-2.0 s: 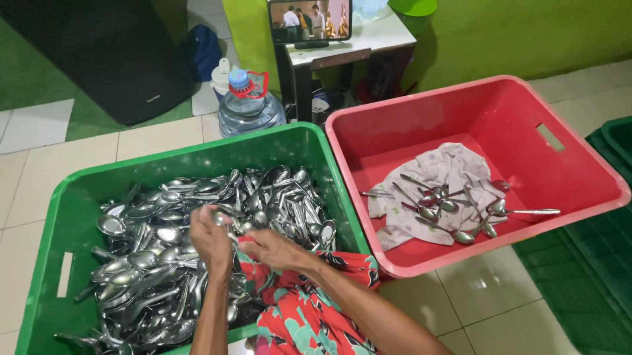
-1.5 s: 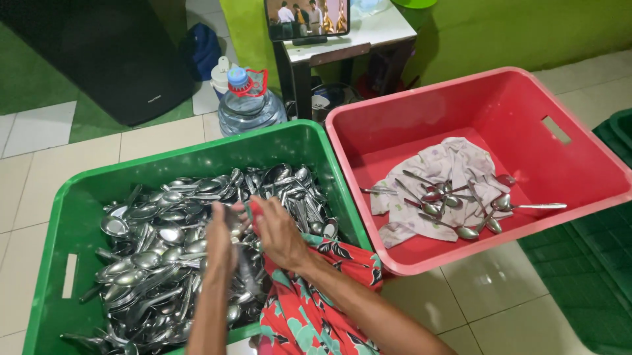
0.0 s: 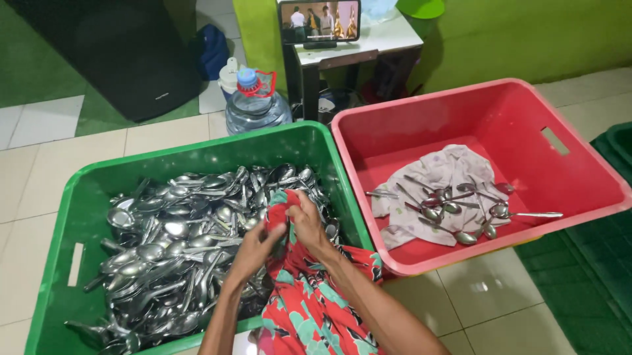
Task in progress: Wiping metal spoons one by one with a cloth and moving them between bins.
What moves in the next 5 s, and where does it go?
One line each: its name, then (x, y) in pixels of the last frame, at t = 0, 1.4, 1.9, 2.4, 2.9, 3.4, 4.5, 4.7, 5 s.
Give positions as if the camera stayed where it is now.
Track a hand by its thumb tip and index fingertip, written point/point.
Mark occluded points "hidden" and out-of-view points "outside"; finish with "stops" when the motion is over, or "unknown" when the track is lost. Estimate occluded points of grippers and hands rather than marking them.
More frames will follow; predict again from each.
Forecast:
red floral cloth: (311, 286) (313, 280) (309, 283) (309, 283) (309, 268) (306, 276) (312, 281) (312, 279) (313, 291)
metal spoon: hidden hidden hidden hidden hidden (206, 192) (245, 222) (243, 225) (233, 223)
left hand: (280, 227)/(276, 221) (275, 228)/(276, 223) (269, 224)/(269, 217) (264, 216)/(265, 211) (237, 212)/(243, 203) (213, 183)/(214, 186) (222, 225)/(225, 231) (221, 229)/(222, 235) (216, 225)/(218, 226)
right hand: (286, 213)/(281, 193) (294, 205)/(303, 204) (288, 206)/(292, 205) (285, 208)/(283, 208) (307, 187)/(295, 192) (292, 203)/(293, 202) (293, 205)/(290, 196) (288, 197)/(291, 189) (261, 225)/(252, 202)

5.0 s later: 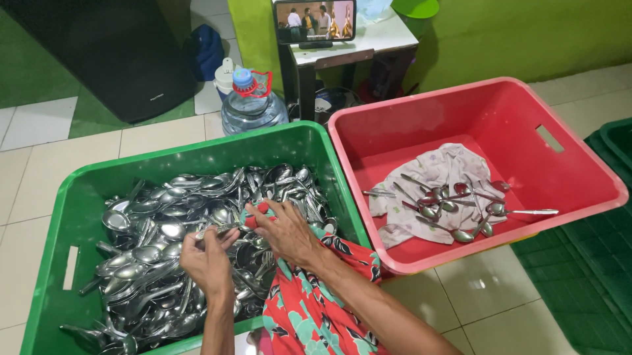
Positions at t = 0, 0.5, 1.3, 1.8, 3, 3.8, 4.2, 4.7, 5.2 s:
red floral cloth: (311, 294) (313, 293) (308, 294) (309, 297) (312, 300) (310, 285) (312, 305) stops
metal spoon: (229, 228) (279, 247) (279, 191) (259, 196) (257, 230) (242, 241) (237, 245) (233, 248) (222, 251)
left hand: (213, 230)/(215, 231) (283, 257)/(279, 250) (267, 242)/(268, 244) (265, 217)/(269, 215) (246, 228)/(259, 220) (248, 257)/(250, 253) (240, 254)/(238, 256) (213, 276)/(215, 269) (206, 275)/(200, 262)
right hand: (257, 229)/(249, 206) (282, 208)/(277, 202) (283, 215)/(280, 209) (274, 212)/(274, 230) (274, 222)/(273, 223) (290, 200)/(284, 190) (259, 248)/(250, 237) (254, 247)/(254, 243) (252, 245)/(243, 221)

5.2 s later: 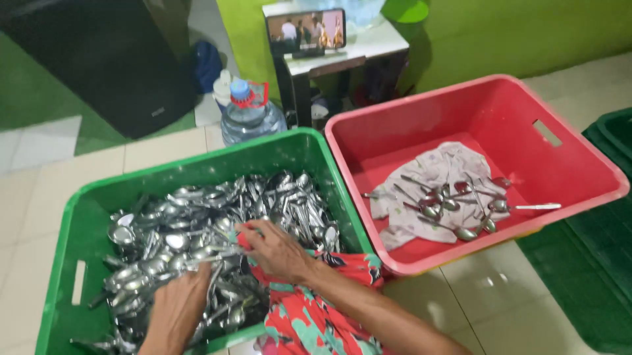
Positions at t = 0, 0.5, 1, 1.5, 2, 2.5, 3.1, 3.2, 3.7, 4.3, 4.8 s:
red floral cloth: (311, 311) (309, 307) (312, 308) (305, 307) (309, 298) (310, 294) (306, 286) (307, 296) (308, 295) (306, 300) (310, 287)
metal spoon: (219, 255) (225, 250) (226, 245) (218, 208) (261, 214) (255, 233) (254, 234) (255, 239) (256, 240) (258, 240) (247, 238)
left hand: (205, 280)/(199, 267) (217, 260)/(215, 276) (202, 236)/(202, 245) (225, 207)/(245, 208) (258, 237)/(268, 246) (250, 249)/(259, 250) (252, 250)/(259, 243) (251, 246)/(262, 245) (255, 252)/(264, 253) (262, 251)/(267, 248) (255, 243)/(260, 243)
right hand: (248, 249)/(239, 224) (253, 259)/(257, 247) (254, 250)/(269, 249) (253, 249)/(260, 245) (264, 226)/(258, 216) (264, 221)/(255, 212) (285, 203)/(277, 198) (267, 219)/(260, 208) (265, 224)/(254, 213) (267, 217)/(266, 216) (298, 197)/(293, 198)

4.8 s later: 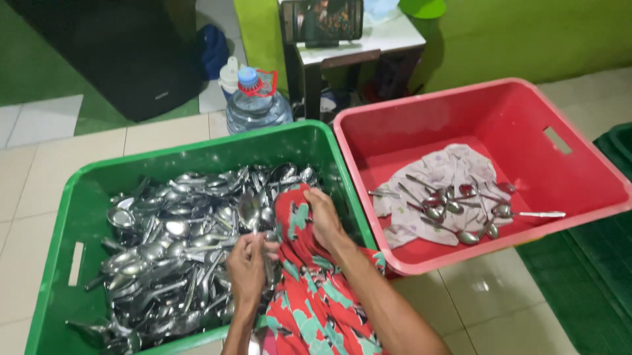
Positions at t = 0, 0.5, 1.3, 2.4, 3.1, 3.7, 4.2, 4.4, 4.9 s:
red floral cloth: (314, 281) (319, 286) (313, 301) (317, 300) (313, 299) (314, 290) (314, 288) (311, 289) (314, 283)
metal spoon: (254, 229) (299, 246) (296, 252) (278, 244) (238, 225) (221, 212) (269, 208) (278, 212) (283, 216)
left hand: (262, 235)/(267, 235) (290, 232)/(298, 233) (269, 202)/(281, 198) (257, 208)/(271, 207) (211, 209)/(228, 207) (229, 214)/(243, 210) (271, 218)/(281, 225) (274, 222)/(282, 236) (266, 222)/(274, 219)
right hand: (306, 191)/(301, 191) (289, 202)/(289, 198) (267, 220)/(273, 232) (269, 228)/(271, 237) (258, 240)/(269, 250) (280, 213)/(283, 229) (287, 207)/(283, 203) (287, 211)/(281, 202) (299, 192)/(296, 182)

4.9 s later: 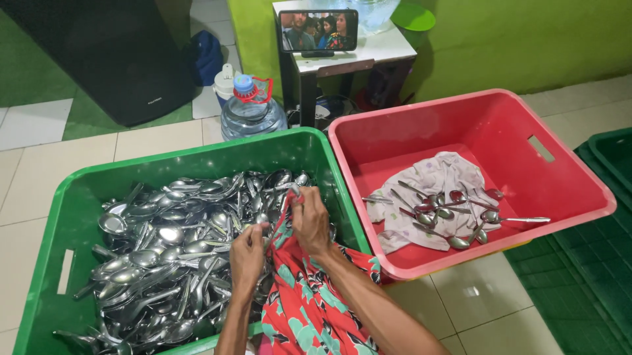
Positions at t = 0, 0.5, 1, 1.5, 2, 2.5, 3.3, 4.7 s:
red floral cloth: (308, 291) (306, 287) (309, 296) (305, 294) (306, 293) (306, 290) (309, 307) (308, 306)
metal spoon: (276, 225) (274, 221) (267, 222) (276, 221) (276, 219) (272, 217) (276, 254) (260, 256)
left hand: (260, 231)/(268, 228) (270, 234)/(275, 229) (263, 233)/(266, 232) (271, 234)/(274, 233) (273, 231)/(284, 231) (268, 230)/(279, 232) (244, 214)/(264, 218) (228, 208)/(249, 212)
right hand: (293, 200)/(290, 190) (297, 199)/(292, 188) (289, 209)/(289, 201) (297, 197)/(298, 192) (291, 200)/(287, 211) (294, 200)/(288, 206) (259, 233)/(262, 241) (257, 240)/(251, 239)

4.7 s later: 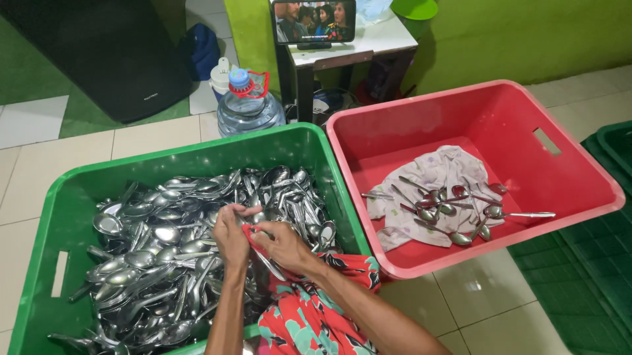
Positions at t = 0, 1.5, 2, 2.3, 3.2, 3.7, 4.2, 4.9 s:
red floral cloth: (308, 306) (302, 290) (298, 290) (300, 292) (303, 289) (305, 280) (307, 282) (305, 275)
metal spoon: (260, 254) (426, 188) stops
left hand: (227, 207)/(248, 211) (262, 222)/(268, 225) (243, 222)/(245, 221) (257, 226)/(249, 212) (267, 225)/(265, 222) (211, 223)/(214, 216) (218, 223)/(220, 221) (220, 220)/(216, 218)
right hand: (256, 239)/(251, 238) (290, 198)/(285, 203) (266, 229)/(268, 241) (269, 222)/(268, 235) (277, 211)/(274, 209) (298, 201)/(298, 193) (314, 187)/(305, 191) (305, 194)/(297, 192)

